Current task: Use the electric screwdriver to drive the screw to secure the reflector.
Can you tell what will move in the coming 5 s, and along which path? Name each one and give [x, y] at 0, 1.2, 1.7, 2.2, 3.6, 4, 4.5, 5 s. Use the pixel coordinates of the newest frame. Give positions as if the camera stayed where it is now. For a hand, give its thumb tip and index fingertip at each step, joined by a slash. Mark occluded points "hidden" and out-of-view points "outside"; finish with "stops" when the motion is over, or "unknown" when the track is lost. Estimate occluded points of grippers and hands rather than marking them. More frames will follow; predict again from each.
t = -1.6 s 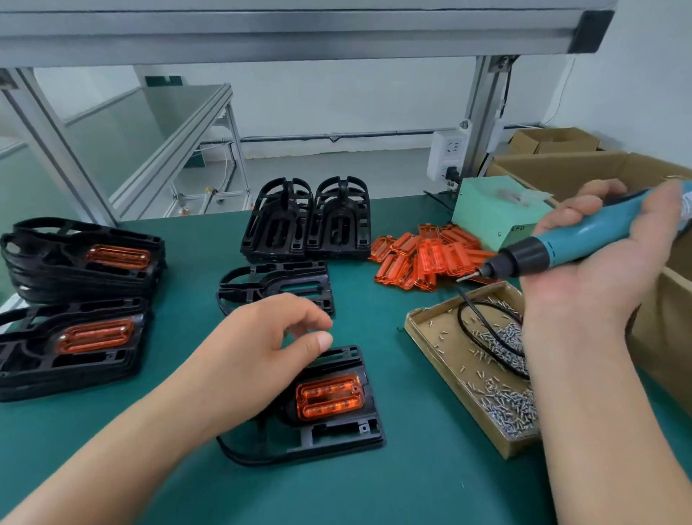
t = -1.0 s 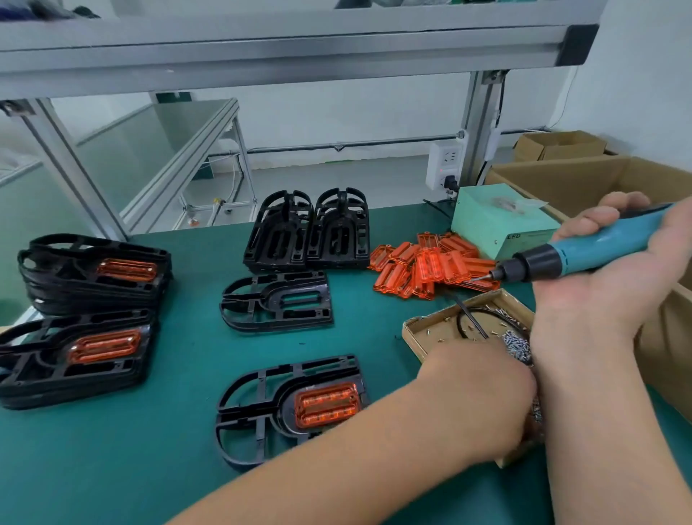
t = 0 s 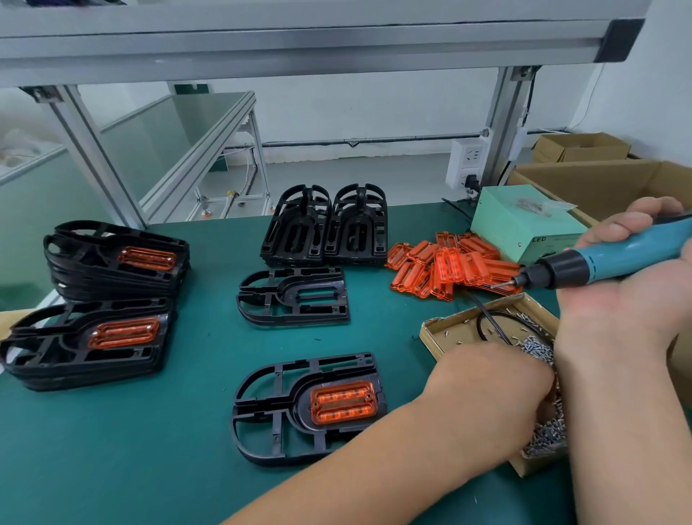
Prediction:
teal electric screwdriver: hidden [488, 269] [485, 267] [482, 266] [467, 277] [453, 272] [445, 267] [412, 268]
small silver screw: hidden [361, 347] [371, 365] [370, 369] [364, 371] [372, 389] [373, 394] [361, 395]

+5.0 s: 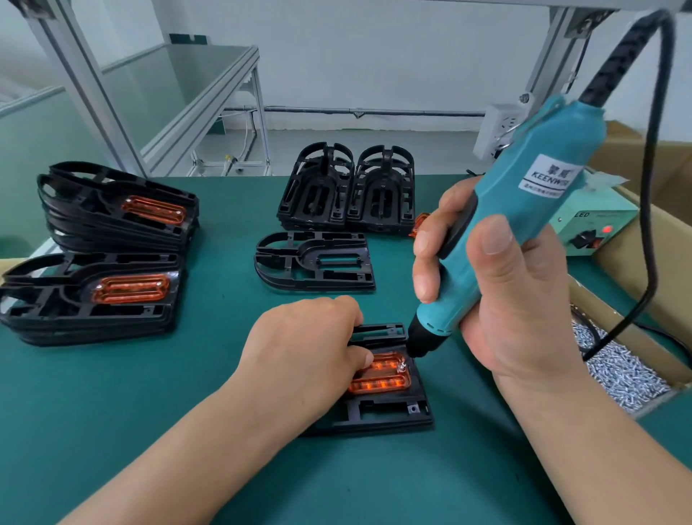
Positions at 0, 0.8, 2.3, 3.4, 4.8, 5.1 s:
teal electric screwdriver: [500, 222] [479, 223] [413, 267] [416, 266] [467, 238] [461, 238]
small silver screw: hidden hidden [312, 307] hidden [356, 305] [359, 309]
left hand: [373, 342]/[354, 314] [372, 342]/[351, 315] [325, 291]/[353, 276] [360, 289]/[354, 303] [350, 299]/[350, 326] [351, 302]/[356, 318]
right hand: [483, 205]/[440, 205] [422, 221]/[417, 223] [429, 192]/[397, 217] [434, 194]/[404, 217] [517, 180]/[476, 198] [508, 181]/[471, 199]

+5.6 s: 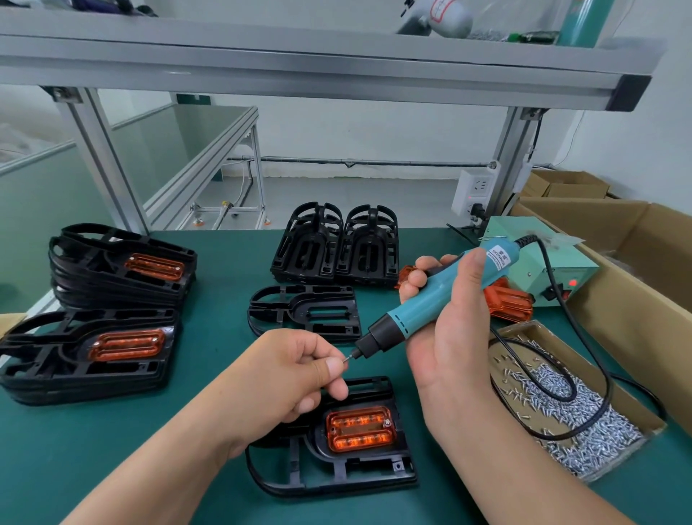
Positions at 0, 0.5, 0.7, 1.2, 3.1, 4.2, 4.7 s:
teal electric screwdriver: [438, 297] [438, 295] [436, 295] [434, 298] [366, 303] hidden hidden
left hand: [339, 358]/[345, 374] [333, 357]/[345, 366] [334, 362]/[344, 369] [333, 375]/[346, 356] [326, 390]/[317, 379] [310, 392]/[300, 385] unknown
right hand: [471, 248]/[442, 262] [473, 246]/[445, 261] [470, 247]/[442, 261] [464, 248]/[438, 263] [340, 316]/[320, 294] unknown

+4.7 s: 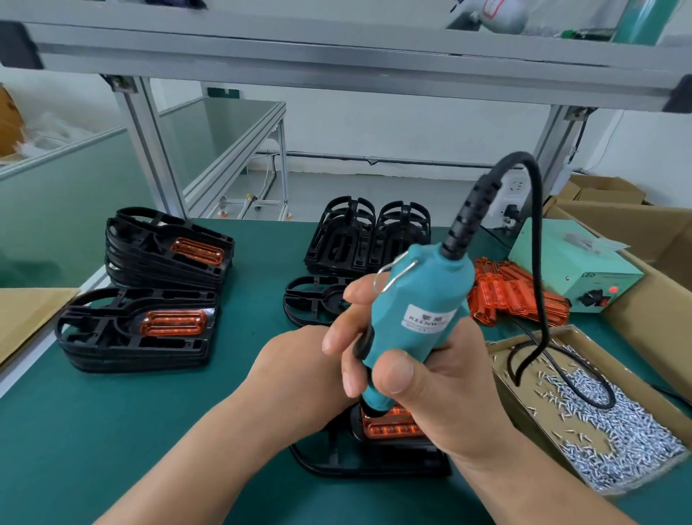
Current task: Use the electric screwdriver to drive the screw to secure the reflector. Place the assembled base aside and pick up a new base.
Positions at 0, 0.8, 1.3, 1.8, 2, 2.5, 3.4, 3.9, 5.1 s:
teal electric screwdriver: hidden [400, 324] [499, 277] [484, 297] [481, 299] [465, 304] [466, 302] [469, 303] [538, 283]
black plastic base with orange reflector: [368, 427] [368, 427] [371, 422] [330, 393] [253, 363] [139, 315] [129, 315] stops
black plastic base: [327, 301] [327, 301] [327, 301] [327, 301] [327, 301] [327, 301] [327, 301] [341, 303] [383, 386]
small silver screw: hidden hidden [426, 410] [388, 384] [311, 354] hidden hidden hidden hidden

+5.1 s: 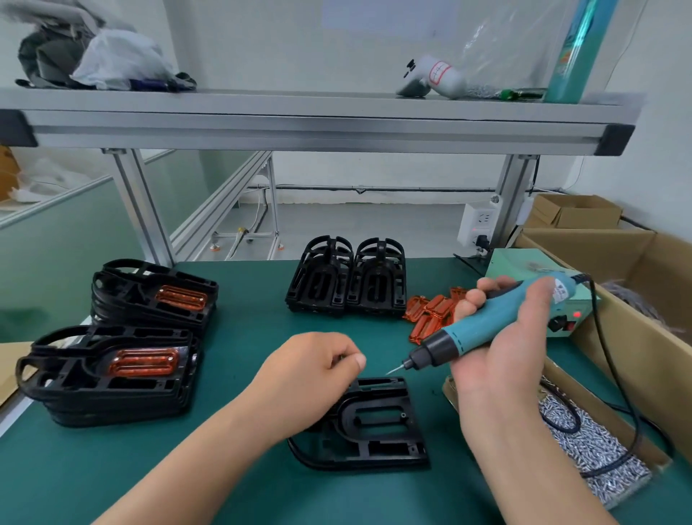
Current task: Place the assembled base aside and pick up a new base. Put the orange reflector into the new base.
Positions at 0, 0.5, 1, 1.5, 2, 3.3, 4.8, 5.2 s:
teal electric screwdriver: [492, 319] [503, 320] [514, 320] [502, 321] [489, 322] stops
orange reflector: hidden hidden [418, 334] [362, 362] [365, 394] [337, 420] [373, 376] [377, 413]
left hand: [361, 356]/[356, 373] [423, 331]/[401, 339] [401, 334]/[387, 344] [346, 351]/[343, 366] [352, 377]/[341, 382] [326, 399]/[333, 400] [357, 364]/[353, 367] [370, 387]/[350, 394]

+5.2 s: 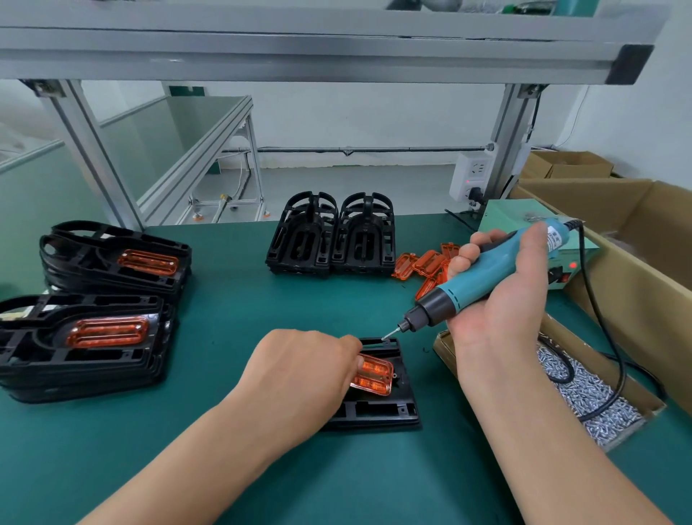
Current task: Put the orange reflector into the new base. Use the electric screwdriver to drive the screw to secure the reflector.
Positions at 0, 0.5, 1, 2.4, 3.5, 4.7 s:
orange reflector: [364, 373] [363, 377] [361, 379] [374, 381] [363, 389] [363, 389]
left hand: [357, 347]/[336, 355] [371, 361]/[358, 355] [375, 378]/[358, 358] [378, 353]/[369, 349] [367, 343]/[359, 352] [373, 353]/[389, 348]

